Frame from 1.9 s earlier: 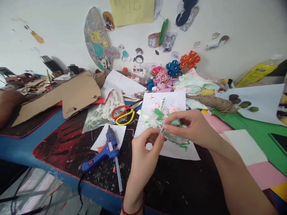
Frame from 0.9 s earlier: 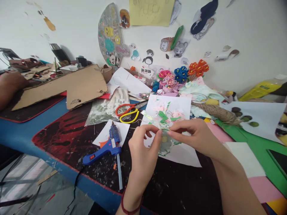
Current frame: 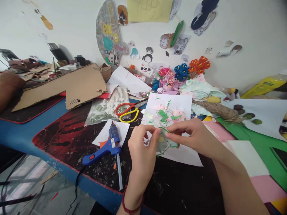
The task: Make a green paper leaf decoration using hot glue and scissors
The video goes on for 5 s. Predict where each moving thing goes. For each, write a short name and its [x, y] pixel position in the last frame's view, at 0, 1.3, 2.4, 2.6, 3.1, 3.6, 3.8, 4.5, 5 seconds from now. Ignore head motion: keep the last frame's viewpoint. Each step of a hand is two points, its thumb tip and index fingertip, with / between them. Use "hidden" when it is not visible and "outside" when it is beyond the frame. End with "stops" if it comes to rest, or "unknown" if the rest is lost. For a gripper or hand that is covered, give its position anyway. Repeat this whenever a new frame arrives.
pale green and yellow paper decoration with green trim: [162, 140] [163, 140] [162, 143] [161, 141] [161, 142] [161, 142] [161, 141] [158, 130] [198, 83]
left hand: [157, 129]/[157, 135] [158, 130]/[159, 130] [158, 132]/[161, 136] [156, 130]/[159, 137] [155, 132]/[156, 133] [156, 132]/[157, 134] [155, 132]/[156, 135] [158, 127]/[139, 116] [201, 83]/[195, 92]
right hand: [164, 136]/[164, 139] [164, 134]/[165, 139] [162, 136]/[165, 143] [161, 137]/[172, 146] [161, 135]/[170, 147] [161, 135]/[173, 146] [161, 135]/[171, 146] [164, 126]/[168, 135] [236, 88]/[206, 89]

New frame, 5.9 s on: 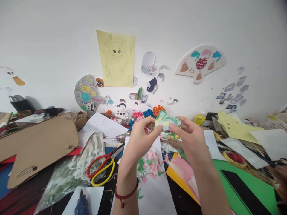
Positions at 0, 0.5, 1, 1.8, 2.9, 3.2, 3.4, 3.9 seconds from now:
pale green and yellow paper decoration with green trim: [166, 122] [176, 126] [169, 129] [172, 133] [174, 125] [166, 127] [167, 126] [169, 127]
left hand: [162, 125]/[161, 131] [166, 123]/[157, 114] [165, 128]/[161, 124] [169, 125]/[172, 119] [167, 122]/[167, 123] [161, 125]/[163, 126] [164, 123]/[163, 122] [168, 123]/[168, 126]
right hand: [169, 123]/[170, 118] [169, 125]/[169, 120] [165, 129]/[163, 122] [165, 131]/[162, 125] [170, 121]/[169, 119] [170, 125]/[170, 125] [173, 126]/[173, 126] [172, 127]/[172, 127]

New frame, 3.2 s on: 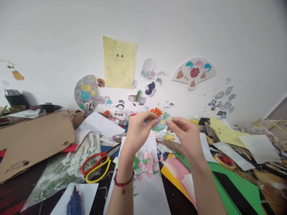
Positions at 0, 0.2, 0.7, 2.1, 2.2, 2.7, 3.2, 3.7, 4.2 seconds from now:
pale green and yellow paper decoration with green trim: [162, 122] [163, 121] [165, 122] [168, 127] [167, 127] [168, 127] [168, 129] stops
left hand: [158, 121]/[160, 121] [161, 118]/[160, 117] [164, 118]/[164, 121] [165, 120]/[168, 122] [166, 120]/[168, 121] [166, 120]/[167, 118] [165, 122]/[166, 115] [163, 124]/[167, 116] [161, 123]/[165, 114]
right hand: [166, 121]/[166, 122] [168, 121]/[168, 122] [168, 122]/[168, 122] [172, 122]/[172, 124] [172, 122]/[172, 124] [172, 122]/[171, 124] [177, 119]/[176, 108] [176, 121]/[177, 125] [179, 122]/[178, 127]

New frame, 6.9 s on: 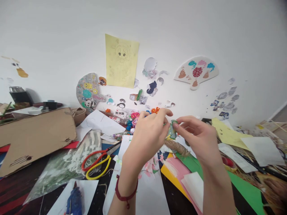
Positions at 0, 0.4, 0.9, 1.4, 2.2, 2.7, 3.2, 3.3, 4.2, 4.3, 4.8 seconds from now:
left hand: [167, 122]/[172, 118] [167, 123]/[172, 119] [174, 127]/[175, 126] [171, 126]/[174, 130] [172, 126]/[175, 128] [172, 123]/[174, 129] [174, 125]/[175, 132] [174, 126]/[175, 133] [171, 126]/[171, 133] stops
right hand: [173, 123]/[174, 124] [172, 126]/[174, 128] [175, 126]/[177, 128] [175, 126]/[176, 128] [174, 126]/[175, 128] [175, 127]/[175, 128] [177, 126]/[177, 127] [177, 126]/[177, 126] [179, 125]/[181, 127] [179, 125]/[180, 127] [178, 125]/[177, 126]

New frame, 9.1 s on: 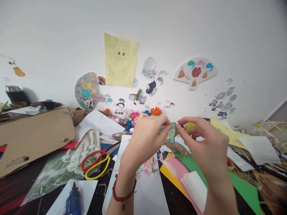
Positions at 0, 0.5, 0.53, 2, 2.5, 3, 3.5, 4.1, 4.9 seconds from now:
left hand: [169, 125]/[170, 131] [170, 126]/[170, 132] [170, 126]/[170, 132] [173, 124]/[180, 123] [173, 124]/[180, 124] [171, 124]/[179, 123] [172, 124]/[179, 123] [170, 125]/[172, 124] [169, 124]/[169, 124]

